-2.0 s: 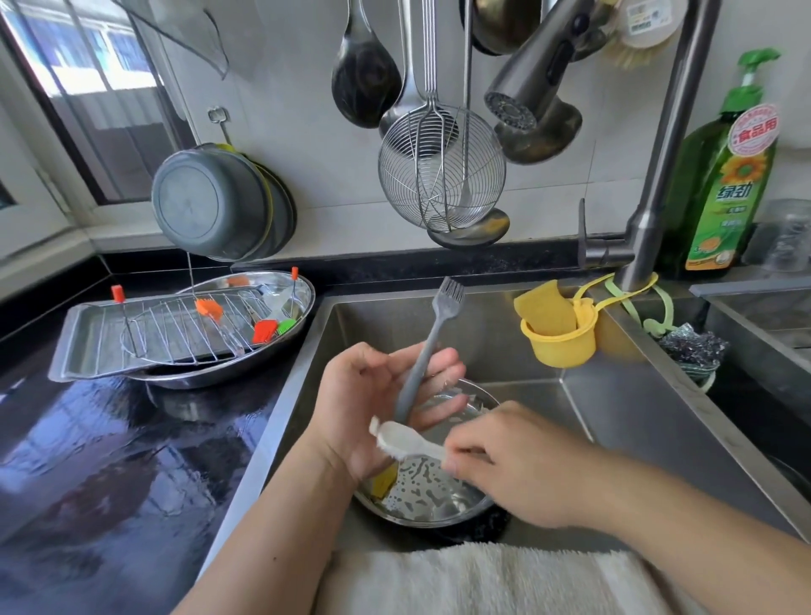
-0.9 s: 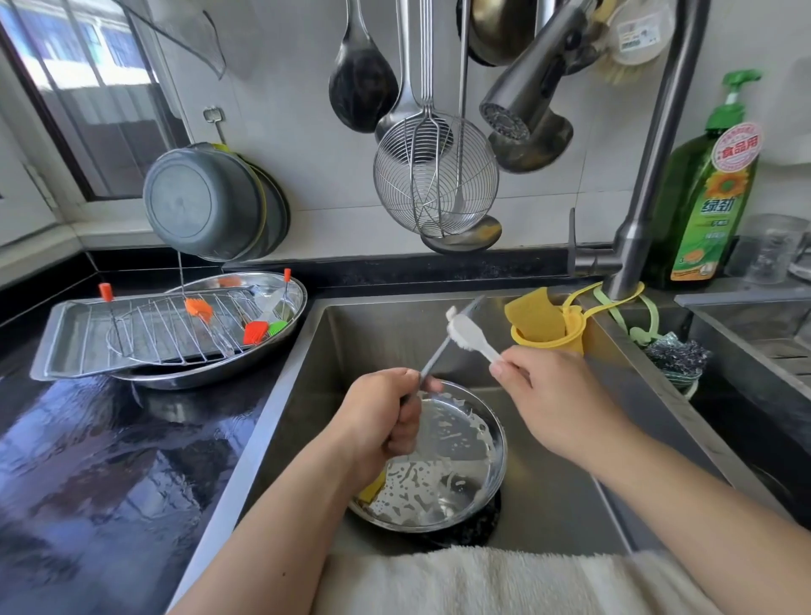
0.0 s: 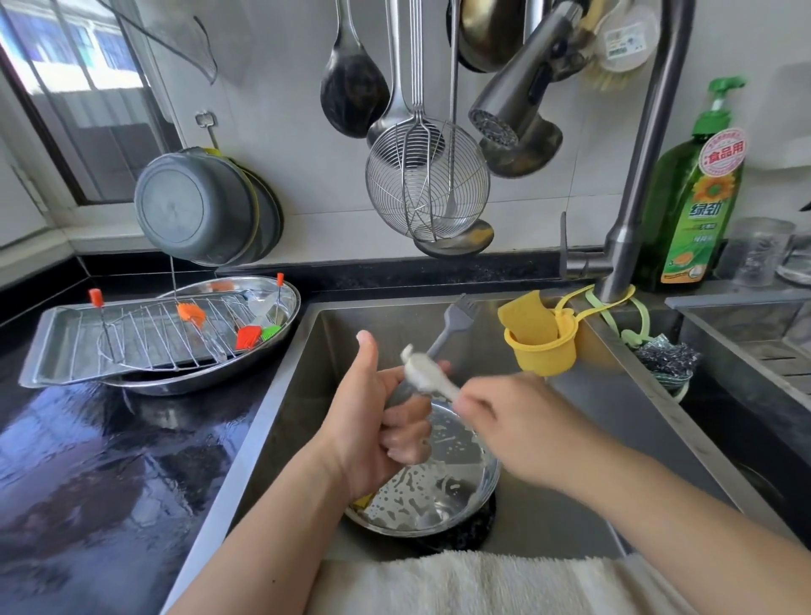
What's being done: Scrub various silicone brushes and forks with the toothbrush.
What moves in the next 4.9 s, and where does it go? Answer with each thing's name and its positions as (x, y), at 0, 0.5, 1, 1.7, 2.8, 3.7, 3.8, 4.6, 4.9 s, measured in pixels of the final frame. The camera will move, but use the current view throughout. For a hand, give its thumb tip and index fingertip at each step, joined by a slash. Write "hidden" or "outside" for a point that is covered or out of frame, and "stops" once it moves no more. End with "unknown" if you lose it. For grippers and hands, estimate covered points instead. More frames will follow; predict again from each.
white cleaning toothbrush: (437, 380) (427, 398) (400, 434) (445, 367) (489, 346) (491, 349) (499, 342) (483, 346) (471, 356)
grey fork: (433, 349) (427, 356) (405, 346) (435, 349) (444, 369) (444, 373) (446, 375) (437, 364) (440, 378)
left hand: (365, 326)/(453, 373) (369, 327)/(455, 384) (384, 345)/(436, 356) (415, 349)/(452, 381) (418, 378)/(437, 404) (423, 381)/(423, 399) (424, 382)/(428, 404) (416, 382)/(428, 407) (435, 410)/(402, 420)
right hand: (453, 400)/(476, 429) (450, 410)/(491, 434) (428, 441)/(472, 462) (463, 384)/(483, 415) (507, 358)/(530, 394) (511, 361)/(534, 398) (517, 356)/(539, 391) (502, 365)/(529, 402) (491, 371)/(527, 404)

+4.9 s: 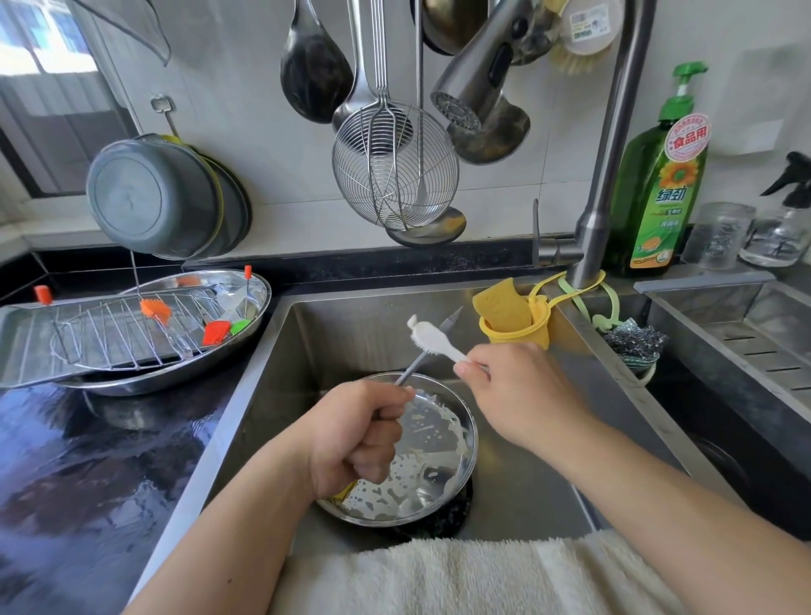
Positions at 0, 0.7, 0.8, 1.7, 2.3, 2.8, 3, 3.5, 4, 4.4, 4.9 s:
white cleaning toothbrush: (441, 345) (472, 332) (478, 338) (417, 395) (422, 393) (459, 348) (449, 330) (445, 337) (430, 353) (435, 338) (415, 361)
grey fork: (412, 368) (418, 380) (413, 375) (402, 456) stops
red silicone brush with clear handle: (221, 327) (221, 327) (221, 327) (221, 327) (310, 338) (390, 347) (380, 363) (402, 367) (406, 364) (404, 357) (412, 348)
left hand: (407, 400)/(372, 411) (404, 417)/(377, 417) (398, 418)/(375, 420) (312, 343)/(332, 341) (213, 316)/(202, 315) (376, 363)/(392, 373) (366, 372)/(383, 384) (388, 370)/(402, 383) (394, 371)/(408, 379) (388, 366)/(410, 369) (395, 366)/(416, 372)
right hand: (462, 359)/(497, 390) (489, 346)/(508, 377) (494, 350)/(516, 381) (442, 411)/(458, 428) (446, 409)/(452, 423) (480, 364)/(482, 387) (471, 346)/(474, 374) (472, 353)/(492, 382) (455, 367)/(482, 393) (463, 353)/(482, 381) (444, 376)/(472, 404)

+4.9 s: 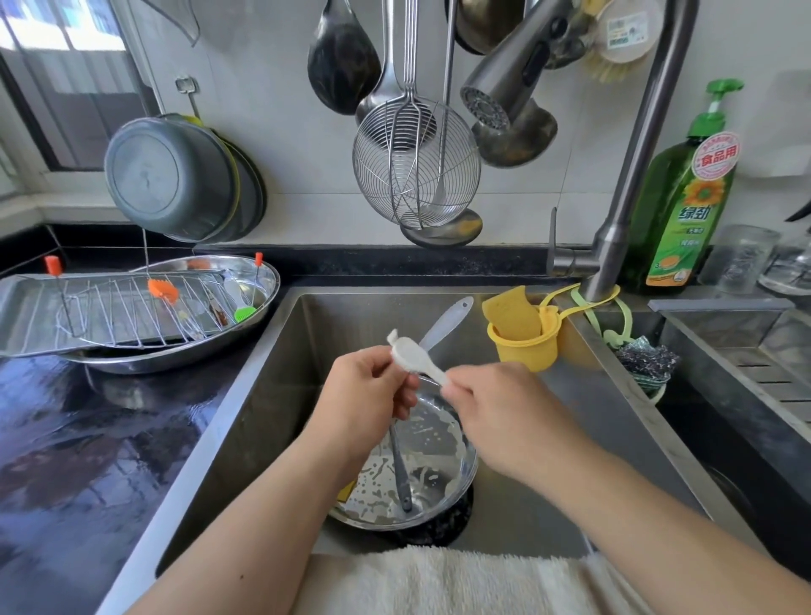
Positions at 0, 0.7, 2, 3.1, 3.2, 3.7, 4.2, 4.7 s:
white cleaning toothbrush: (422, 363) (447, 348) (424, 358) (410, 387) (429, 350) (415, 371) (439, 343) (402, 382)
red silicone brush with clear handle: (419, 349) (416, 364) (405, 334) (392, 337) (391, 342) (396, 340) (387, 353) (403, 337)
left hand: (401, 366)/(422, 374) (408, 387)/(432, 363) (395, 377)/(428, 317) (343, 312)/(413, 321) (359, 320)/(416, 322) (379, 330)/(420, 323) (396, 370)/(385, 353) (347, 317)/(408, 326)
right hand: (450, 380)/(478, 410) (467, 371)/(495, 399) (446, 381)/(481, 412) (438, 400)/(474, 427) (450, 378)/(472, 408) (435, 393)/(464, 423) (461, 369)/(468, 395) (423, 405)/(458, 437)

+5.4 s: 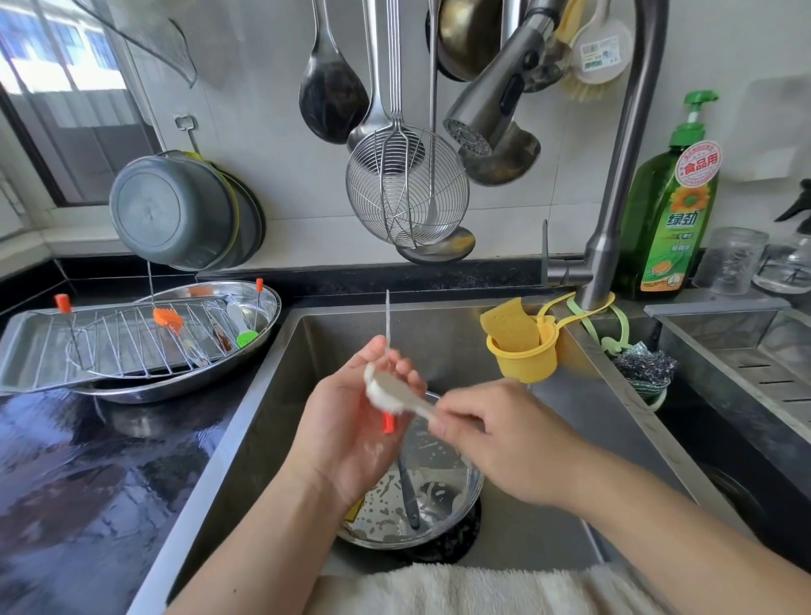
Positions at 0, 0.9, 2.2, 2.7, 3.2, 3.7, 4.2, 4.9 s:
white cleaning toothbrush: (404, 399) (381, 435) (435, 361) (467, 337) (470, 328) (478, 332) (420, 378) (418, 375)
red silicone brush with clear handle: (389, 361) (369, 376) (408, 380) (412, 377) (407, 375) (406, 382) stops
left hand: (398, 356)/(400, 346) (383, 342)/(392, 336) (422, 380)/(452, 351) (416, 396)/(438, 354) (410, 399)/(432, 351) (399, 415)/(429, 369) (403, 413)/(431, 366) (410, 411)/(430, 348)
right hand: (431, 421)/(460, 453) (410, 453)/(458, 475) (464, 381)/(436, 338) (490, 363)/(470, 328) (487, 359)/(472, 319) (500, 356)/(483, 322) (449, 400)/(420, 362) (452, 399)/(423, 366)

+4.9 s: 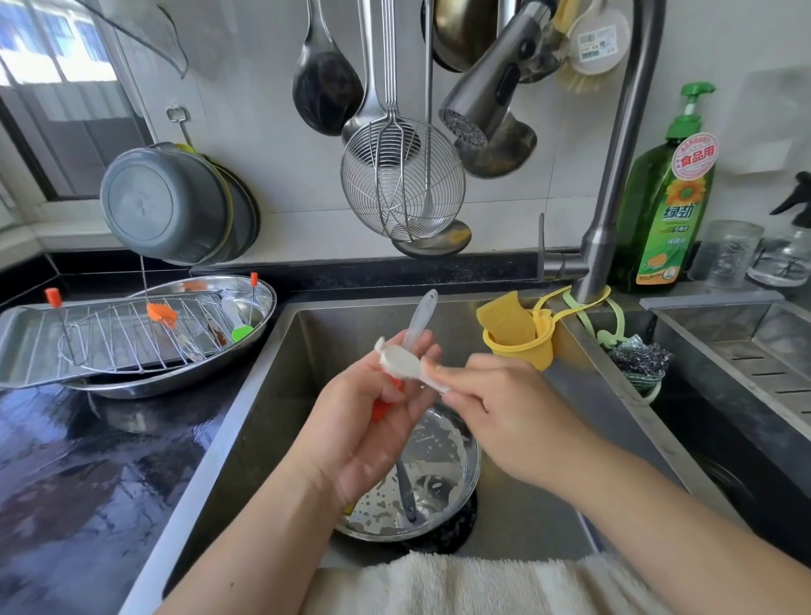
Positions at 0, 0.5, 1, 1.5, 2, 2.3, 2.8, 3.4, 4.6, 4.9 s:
white cleaning toothbrush: (413, 368) (413, 370) (452, 339) (475, 336) (418, 373) (408, 374) (448, 345) (440, 357) (439, 403) (439, 395)
red silicone brush with clear handle: (395, 375) (397, 380) (409, 379) (416, 375) (400, 380) (393, 378) (424, 374) (414, 371) (398, 438) (406, 437)
left hand: (405, 404)/(425, 341) (413, 402)/(433, 341) (420, 394)/(441, 362) (416, 368)/(434, 363) (393, 374)/(404, 388) (402, 386)/(385, 391) (430, 385)/(437, 418) (419, 373)/(432, 411) (402, 459)/(408, 469) (403, 461)/(406, 478)
right hand: (447, 392)/(418, 359) (444, 392)/(416, 359) (475, 362)/(453, 328) (496, 358)/(480, 329) (446, 394)/(423, 358) (439, 398)/(412, 361) (474, 369)/(454, 336) (463, 380)/(441, 346) (460, 416)/(437, 396) (464, 411)/(435, 399)

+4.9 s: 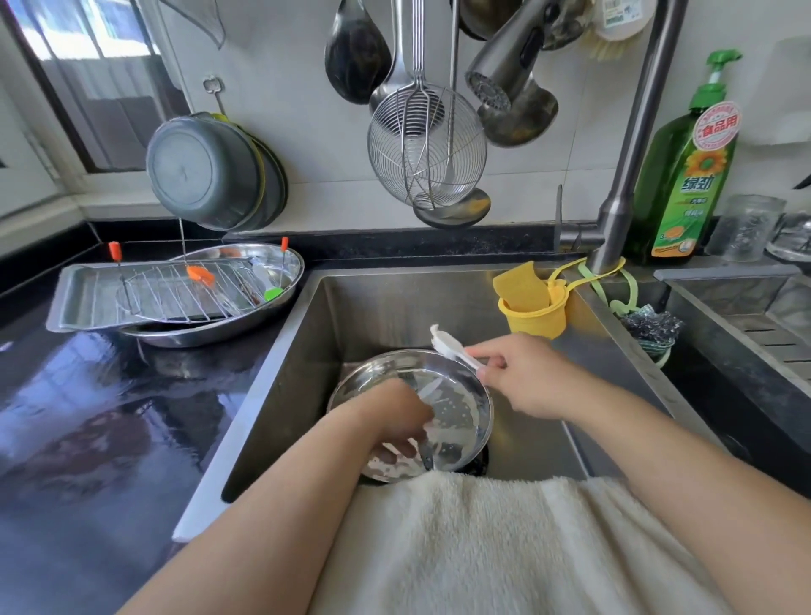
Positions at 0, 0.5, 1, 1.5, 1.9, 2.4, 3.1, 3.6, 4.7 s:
white cleaning toothbrush: (457, 351) (350, 305) (353, 311) (475, 282) (441, 341) (458, 329) (441, 345) (438, 347) (439, 339)
red silicone brush with clear handle: (424, 394) (397, 414) (397, 414) (397, 414) hidden hidden hidden hidden hidden
orange silicone brush with clear handle: (210, 287) (274, 303) (342, 320) (414, 338) (427, 340) (424, 349) (431, 353) (424, 344) (443, 308)
left hand: (423, 411)/(424, 428) (224, 278)/(232, 269) (214, 283)/(192, 273) (395, 355)/(406, 364) (424, 356)/(440, 363) (419, 359)/(439, 363) (417, 365)/(433, 364) (415, 363)/(421, 374) (425, 371)/(453, 323)
right hand: (481, 366)/(454, 356) (372, 323)/(358, 323) (376, 327)/(362, 324) (498, 303)/(497, 332) (468, 354)/(484, 380) (482, 345)/(515, 372) (468, 357)/(500, 383) (466, 358)/(498, 385) (460, 356)/(491, 382)

